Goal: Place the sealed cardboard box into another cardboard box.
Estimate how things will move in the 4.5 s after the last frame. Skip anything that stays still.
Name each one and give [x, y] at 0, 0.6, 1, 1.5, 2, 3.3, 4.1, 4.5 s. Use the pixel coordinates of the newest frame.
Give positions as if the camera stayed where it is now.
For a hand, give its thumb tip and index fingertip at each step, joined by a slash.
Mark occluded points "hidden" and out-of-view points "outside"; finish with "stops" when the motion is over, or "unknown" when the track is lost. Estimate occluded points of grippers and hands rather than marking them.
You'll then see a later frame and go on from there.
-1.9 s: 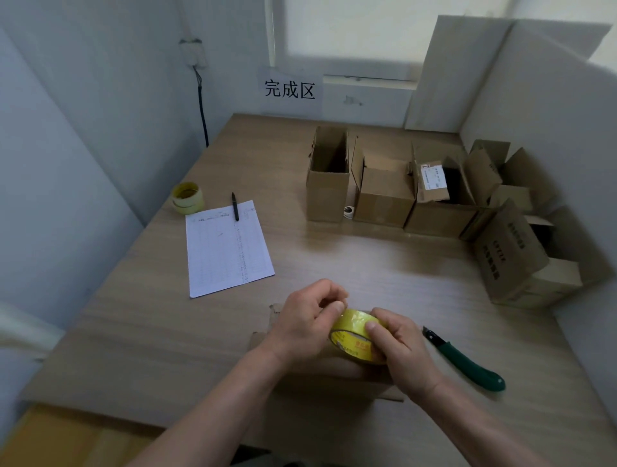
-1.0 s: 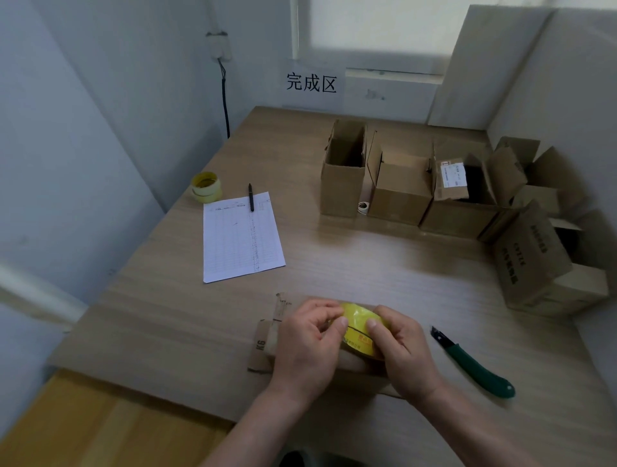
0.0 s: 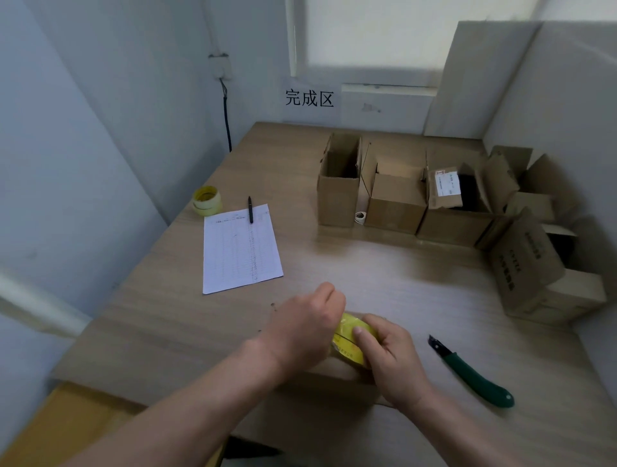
yellow tape roll: [353, 339] [339, 329] [321, 324] [305, 322] [301, 324] [401, 361] [361, 408] [357, 363]
taped brown cardboard box: [324, 370] [324, 370] [324, 370] [324, 370] [324, 370] [328, 351] [377, 325] [374, 295]
left hand: [326, 319]/[331, 319] [308, 306]/[301, 315] [270, 310]/[267, 319] [261, 320]/[260, 324] [260, 323]/[253, 306] [277, 313]/[278, 297] [374, 268]/[362, 255] [360, 362]/[344, 341]
right hand: [354, 326]/[353, 342] [339, 343]/[354, 330] [329, 328]/[339, 325] [316, 325]/[321, 305] [314, 328]/[315, 308] [376, 335]/[389, 315] [365, 355]/[373, 313] [361, 321]/[368, 285]

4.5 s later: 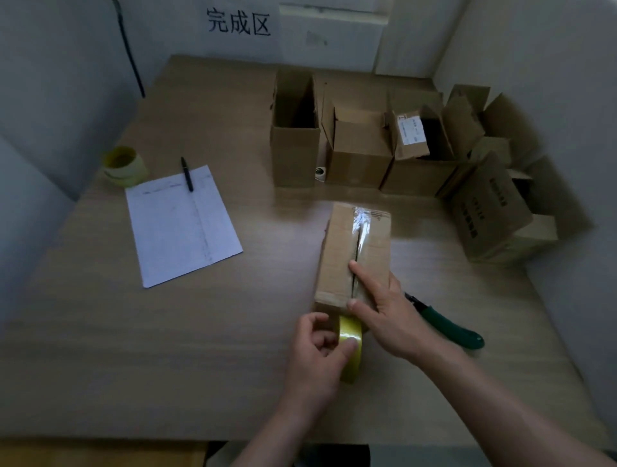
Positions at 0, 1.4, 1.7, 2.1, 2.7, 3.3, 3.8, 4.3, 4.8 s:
yellow tape roll: [349, 347] [342, 350] [345, 346] [344, 343] [358, 348] [378, 355] [499, 342] [515, 351] [467, 399]
green utility knife: [445, 324] [403, 360] [394, 354] [465, 356] [461, 379] stops
left hand: [352, 344]/[331, 325] [341, 319]/[344, 320] [341, 316]/[342, 319] [340, 316]/[341, 321] [337, 319]/[335, 322] [356, 315]/[364, 327] [473, 306]/[468, 310] [495, 311]/[485, 296] [359, 332]/[367, 352]
right hand: [348, 300]/[351, 258] [407, 381]/[399, 340] [395, 374]/[387, 337] [465, 383]/[468, 350] [348, 312]/[349, 283] [412, 306]/[406, 270] [466, 305]/[475, 307] [475, 297]/[483, 320] [465, 415]/[455, 335]

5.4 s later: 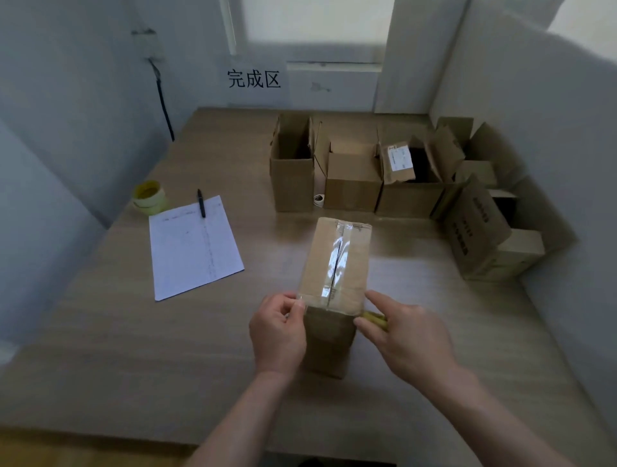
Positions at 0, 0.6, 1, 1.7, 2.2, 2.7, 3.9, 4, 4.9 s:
yellow tape roll: [378, 322] [386, 328] [379, 322] [374, 308] [385, 320] [397, 291] [408, 289] [408, 289] [396, 292]
taped brown cardboard box: [335, 281] [335, 281] [335, 281] [322, 284] [319, 284] [318, 285] stops
green utility knife: [454, 397] [454, 397] [454, 397] [454, 397] [454, 397] [454, 397] [398, 355] [395, 352] [442, 373]
left hand: [297, 302]/[301, 313] [292, 296]/[295, 310] [297, 299]/[294, 298] [350, 323]/[337, 298] [371, 315]/[375, 287] [387, 305]/[392, 293] [390, 307]/[392, 297] [390, 307]/[393, 297] [389, 300]/[394, 285]
right hand: [355, 313]/[360, 280] [370, 308]/[371, 284] [358, 319]/[362, 282] [359, 324]/[355, 286] [384, 328]/[389, 329] [385, 304]/[393, 295] [386, 367]/[384, 336] [385, 364]/[383, 334] [387, 299]/[387, 264]

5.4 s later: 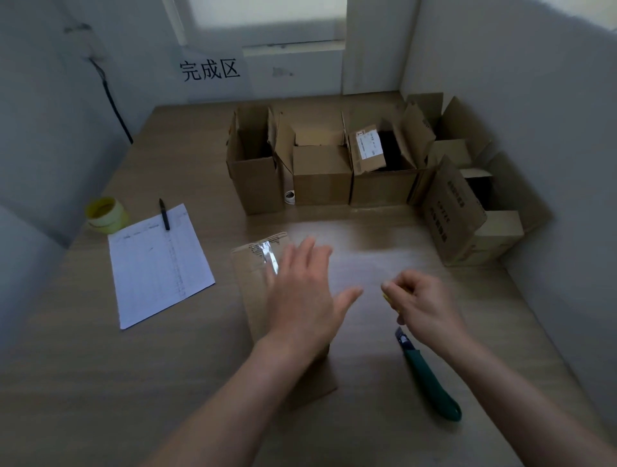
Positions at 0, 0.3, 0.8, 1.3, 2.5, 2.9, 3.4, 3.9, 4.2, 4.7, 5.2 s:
yellow tape roll: [391, 299] [390, 326] [376, 311] [379, 275] [357, 307] [330, 322] [337, 323] [381, 272] [358, 253] [344, 251] [336, 267]
taped brown cardboard box: [280, 306] [281, 308] [290, 299] [299, 291] [285, 264] [286, 258] stops
left hand: [359, 286]/[335, 250] [327, 333]/[321, 333] [336, 347]/[290, 303] [270, 329]/[279, 275] [326, 292]/[335, 266] [321, 300]/[335, 281] [319, 306]/[322, 312] [288, 299]/[275, 330] [279, 291]/[272, 317] [277, 290]/[273, 319] [308, 283]/[299, 263]
right hand: [381, 280]/[387, 297] [387, 304]/[391, 322] [376, 296]/[378, 314] [378, 260]/[376, 275] [357, 314]/[366, 324] [336, 325]/[342, 332] [332, 315]/[339, 321] [360, 281]/[346, 252] [343, 259]/[334, 237] [332, 255]/[315, 231] [327, 272]/[311, 249]

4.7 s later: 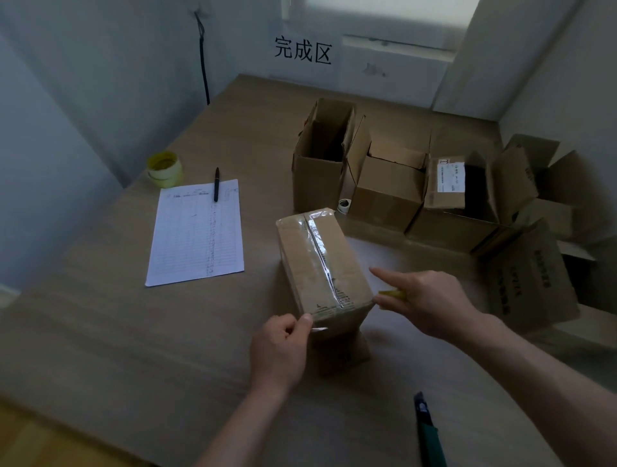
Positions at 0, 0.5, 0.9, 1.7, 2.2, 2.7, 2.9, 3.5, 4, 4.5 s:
yellow tape roll: [393, 297] [378, 309] [372, 352] [387, 366] [409, 342] [411, 348] [414, 348] [414, 345] [417, 344] [416, 339]
taped brown cardboard box: [324, 275] [323, 276] [329, 300] [331, 303] [318, 305] [312, 307] stops
green utility knife: [430, 441] [430, 441] [430, 441] [430, 441] [432, 443] [434, 446] [430, 456] [386, 413] [371, 425] [445, 443]
left hand: [306, 311]/[294, 342] [342, 317]/[338, 287] [325, 355]/[344, 302] [361, 366]/[360, 340] [382, 352]/[390, 350] [379, 350]/[382, 345] [380, 351]/[385, 346] [381, 352]/[387, 344] [384, 351]/[391, 343] [385, 345]/[394, 341]
right hand: [379, 298]/[367, 260] [367, 312]/[356, 278] [351, 358]/[352, 320] [376, 373]/[375, 371] [381, 350]/[396, 348] [423, 447]/[459, 423] outside/[435, 452] [384, 429]/[385, 402] [373, 432]/[379, 430] [442, 428]/[475, 409]

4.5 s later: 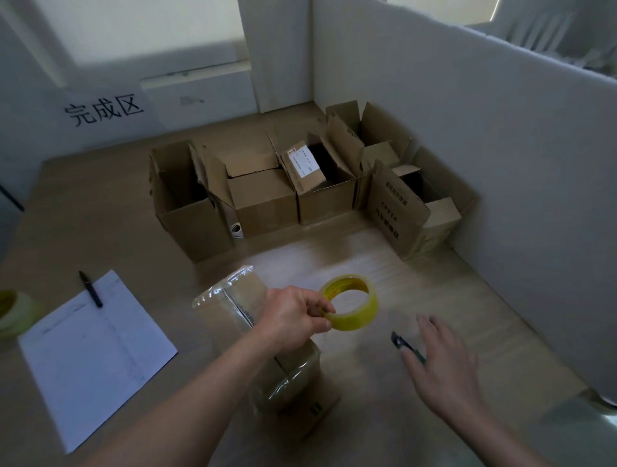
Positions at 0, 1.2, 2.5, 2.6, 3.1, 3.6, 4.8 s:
yellow tape roll: [348, 302] [366, 337] [386, 376] stops
taped brown cardboard box: [258, 337] [256, 341] [263, 350] [258, 352] [253, 336] [252, 339] [271, 334]
green utility knife: [416, 356] hidden [431, 365] [431, 365] [431, 365] [431, 365] hidden
left hand: [333, 323]/[336, 315] [316, 367]/[304, 343] [326, 345]/[308, 326] [322, 340]/[294, 309] [233, 359]/[223, 345] [238, 317]/[205, 304] [206, 294]/[199, 278]
right hand: [405, 349]/[416, 318] [346, 349]/[361, 352] [361, 405]/[361, 389] [357, 413]/[363, 397] [292, 323]/[282, 305] [285, 333]/[275, 315] [239, 268]/[241, 283]

